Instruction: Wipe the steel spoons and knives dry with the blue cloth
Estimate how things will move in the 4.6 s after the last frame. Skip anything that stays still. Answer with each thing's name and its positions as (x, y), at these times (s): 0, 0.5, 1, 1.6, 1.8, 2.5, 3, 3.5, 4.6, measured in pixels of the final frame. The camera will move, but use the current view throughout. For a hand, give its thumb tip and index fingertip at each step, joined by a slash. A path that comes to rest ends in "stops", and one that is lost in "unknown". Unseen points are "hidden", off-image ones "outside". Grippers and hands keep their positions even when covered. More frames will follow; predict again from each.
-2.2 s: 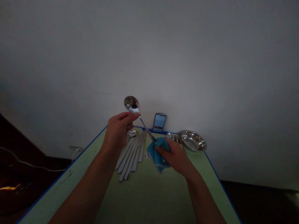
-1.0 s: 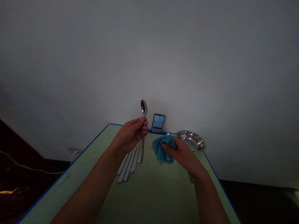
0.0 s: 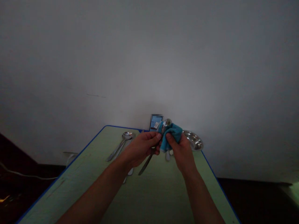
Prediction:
blue cloth: (171, 135) (174, 137) (174, 138) (174, 139) (175, 139) (167, 137) (169, 139) (169, 140) (167, 141)
left hand: (164, 135)/(162, 143) (167, 140)/(167, 147) (163, 144)/(163, 152) (160, 145)/(160, 153) (159, 146)/(160, 154) (157, 144)/(155, 153) (154, 148)/(156, 155) (154, 149)/(157, 155) (156, 146)/(155, 156)
right hand: (167, 134)/(167, 133) (169, 135)/(172, 129) (171, 134)/(172, 132) (174, 131)/(173, 134) (176, 129)/(175, 132) (162, 138)/(172, 122) (162, 135)/(169, 131) (167, 131)/(169, 134) (161, 137)/(168, 133)

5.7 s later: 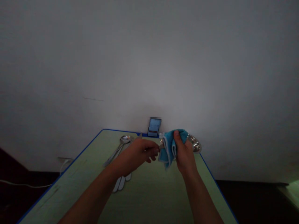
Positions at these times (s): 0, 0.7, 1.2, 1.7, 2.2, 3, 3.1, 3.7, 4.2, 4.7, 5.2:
blue cloth: (171, 146) (160, 145) (153, 151) (153, 154) (149, 158) (147, 162) (147, 163) (147, 167) (151, 164) (161, 158) (173, 150)
long steel spoon: (156, 149) (153, 148) (152, 151) (153, 148) (148, 139) (136, 132) (134, 131) (133, 131) (134, 130) (134, 126) (129, 124)
left hand: (157, 150)/(158, 157) (157, 140)/(157, 140) (154, 140)/(154, 140) (153, 136)/(152, 138) (148, 131)/(146, 133) (133, 122)/(133, 123) (132, 121)/(131, 122) (131, 122)/(131, 121) (131, 121)/(130, 122) (126, 119)/(127, 119) (125, 118)/(125, 118)
right hand: (175, 133)/(173, 142) (164, 140)/(161, 138) (154, 144)/(151, 145) (151, 147)/(150, 147) (148, 151)/(146, 152) (145, 156)/(144, 157) (144, 156)/(143, 158) (147, 154)/(143, 162) (149, 151)/(146, 159) (157, 147)/(157, 151) (171, 139)/(169, 142)

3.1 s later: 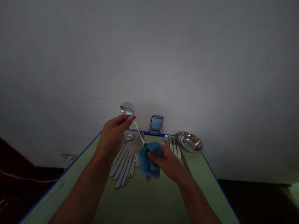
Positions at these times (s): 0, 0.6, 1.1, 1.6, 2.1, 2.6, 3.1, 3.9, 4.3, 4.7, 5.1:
blue cloth: (150, 160) (151, 164) (155, 161) (164, 156) (176, 148) (193, 145) (201, 144) (208, 144) (211, 144) stops
long steel spoon: (138, 129) (133, 129) (135, 128) (138, 125) (134, 123) (164, 144) (171, 150) (175, 151) (175, 150) (174, 150) (172, 151)
left hand: (135, 118)/(135, 120) (134, 119)/(134, 118) (134, 119)/(134, 119) (129, 117)/(130, 116) (128, 115)/(128, 116) (160, 133)/(157, 133) (169, 140)/(166, 139) (171, 139)/(170, 142) (172, 140)/(170, 140) (171, 140)/(169, 139) (170, 141)/(167, 140)
right hand: (147, 154)/(147, 155) (151, 151)/(147, 159) (153, 148)/(149, 156) (160, 144)/(160, 148) (174, 137)/(172, 140) (193, 134)/(190, 137) (202, 131)/(197, 137) (208, 133)/(204, 137) (212, 133)/(206, 137) stops

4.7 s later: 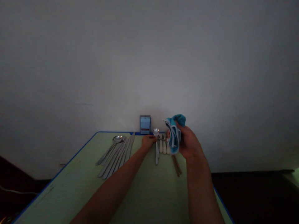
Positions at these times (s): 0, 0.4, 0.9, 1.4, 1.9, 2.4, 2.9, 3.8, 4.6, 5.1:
blue cloth: (174, 132) (175, 132) (175, 132) (175, 132) (175, 132) (172, 134) (168, 135) (164, 137) (160, 137) (158, 137)
left hand: (157, 137)/(156, 137) (157, 138)/(155, 137) (157, 140)/(155, 139) (157, 140)/(155, 139) (157, 140)/(155, 140) (151, 137)/(149, 136) (141, 136)/(140, 135) (117, 139)/(116, 141) (113, 145)/(112, 145) unknown
right hand: (173, 122)/(173, 126) (174, 122)/(173, 127) (173, 122)/(173, 126) (173, 123)/(173, 127) (173, 122)/(173, 127) (170, 124)/(171, 126) (166, 126)/(167, 129) (163, 126)/(163, 131) (158, 126)/(159, 132) (156, 126)/(157, 132)

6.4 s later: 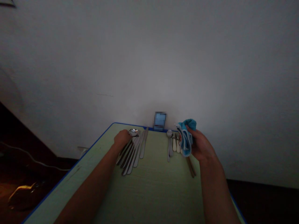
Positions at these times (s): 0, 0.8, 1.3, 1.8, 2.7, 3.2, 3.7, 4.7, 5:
blue cloth: (186, 136) (186, 136) (185, 136) (184, 136) (183, 136) (179, 135) (175, 133) (170, 127) (168, 129)
round-bowled steel spoon: (125, 144) (127, 144) (127, 145) (126, 145) (126, 145) (128, 143) (135, 141) (142, 132) (142, 134)
left hand: (131, 136)/(129, 137) (130, 137)/(130, 136) (131, 136)/(130, 136) (132, 137)/(131, 137) (134, 136)/(131, 137) (138, 133)/(136, 136) (145, 130)/(141, 136) (151, 125)/(146, 132) (151, 126)/(147, 134)
right hand: (184, 125)/(183, 129) (184, 125)/(183, 129) (184, 125)/(183, 129) (182, 126)/(182, 130) (181, 126)/(181, 129) (178, 126)/(179, 129) (177, 125)/(176, 126) (171, 121)/(171, 120) (168, 123)/(170, 118)

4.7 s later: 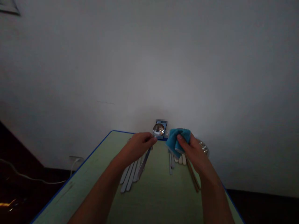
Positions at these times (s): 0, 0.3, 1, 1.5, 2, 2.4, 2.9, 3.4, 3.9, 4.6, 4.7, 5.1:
blue cloth: (177, 141) (176, 144) (170, 147) (171, 147) (172, 146) (171, 146) (169, 148) (171, 146) (168, 148) (170, 146) (170, 146) (167, 149)
round-bowled steel spoon: (149, 149) (150, 151) (153, 154) (154, 155) (152, 156) (150, 155) stops
left hand: (157, 138)/(151, 147) (157, 140)/(152, 149) (163, 142)/(161, 149) (163, 143)/(162, 150) (162, 144)/(159, 153) stops
right hand: (178, 135)/(177, 133) (175, 137)/(177, 131) (168, 141)/(166, 136) (170, 140)/(168, 136) (171, 140)/(170, 136) (169, 140)/(169, 136) (168, 141)/(166, 137) (170, 140)/(169, 136) (166, 142)/(164, 138) (170, 140)/(169, 136) (170, 140)/(169, 136) (165, 143)/(164, 139)

